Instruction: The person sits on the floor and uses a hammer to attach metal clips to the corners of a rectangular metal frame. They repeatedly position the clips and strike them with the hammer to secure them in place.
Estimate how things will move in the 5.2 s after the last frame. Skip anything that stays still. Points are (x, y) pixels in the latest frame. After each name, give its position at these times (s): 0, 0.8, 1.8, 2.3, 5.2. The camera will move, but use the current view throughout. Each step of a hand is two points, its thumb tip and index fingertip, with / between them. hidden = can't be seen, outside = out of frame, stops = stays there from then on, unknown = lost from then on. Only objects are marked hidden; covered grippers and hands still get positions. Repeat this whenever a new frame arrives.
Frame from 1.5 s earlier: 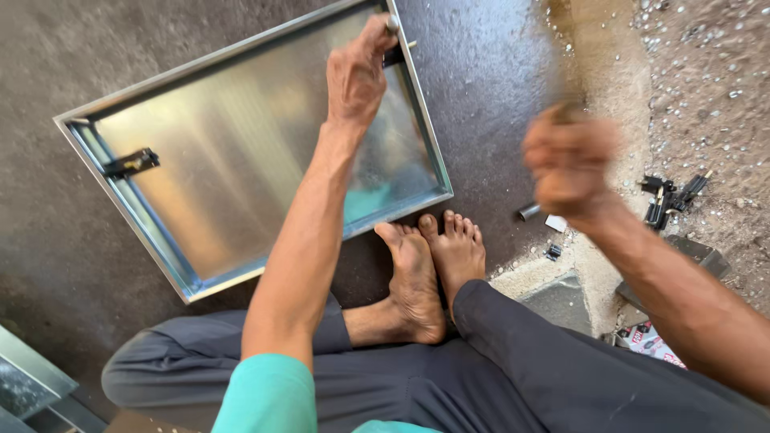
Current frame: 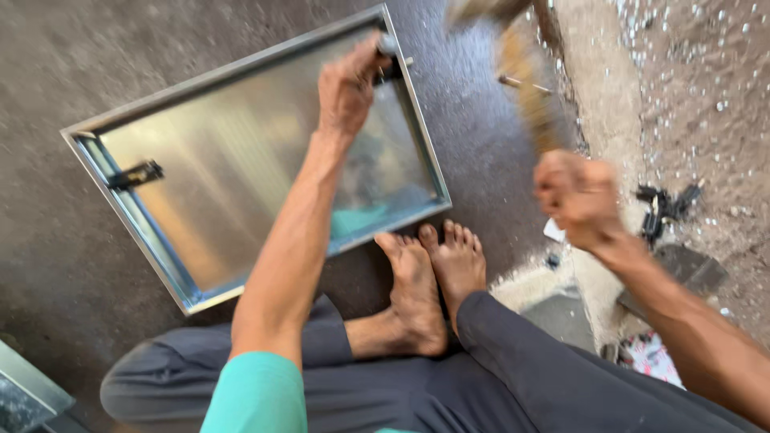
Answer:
rectangular metal tray with black latches: (259, 162) (259, 162) (302, 182) (316, 214) hidden
wooden-handled hammer: (527, 90) (454, 124) (492, 195) (510, 229) (574, 120)
small steel punch: (386, 46) (360, 44) (317, 271) (342, 272) hidden
left hand: (376, 56)/(380, 31) (361, 51)/(359, 31) (346, 254)/(334, 251) (373, 252)/(355, 258) unknown
right hand: (557, 163)/(548, 190) (483, 183)/(487, 190) (482, 167)/(476, 155) (501, 195)/(508, 175) (548, 201)/(535, 213)

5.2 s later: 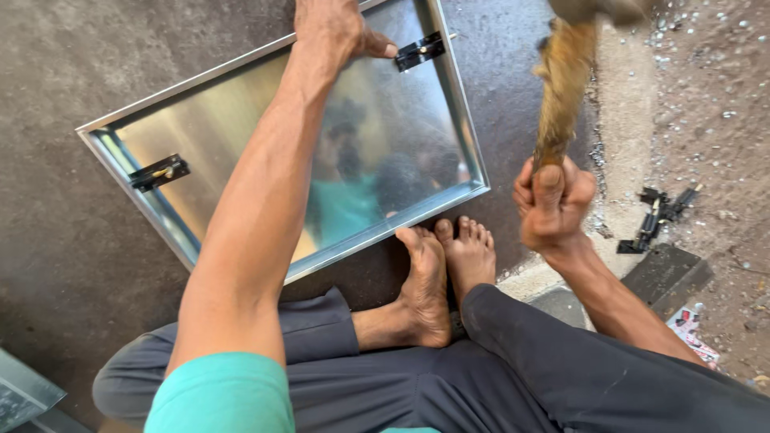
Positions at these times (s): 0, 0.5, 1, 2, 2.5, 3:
wooden-handled hammer: (565, 84) (592, 74) (461, 89) (525, 188) hidden hidden
right hand: (536, 180)/(521, 195) (540, 176)/(518, 185) (511, 166)/(503, 179) (426, 240)/(414, 220) unknown

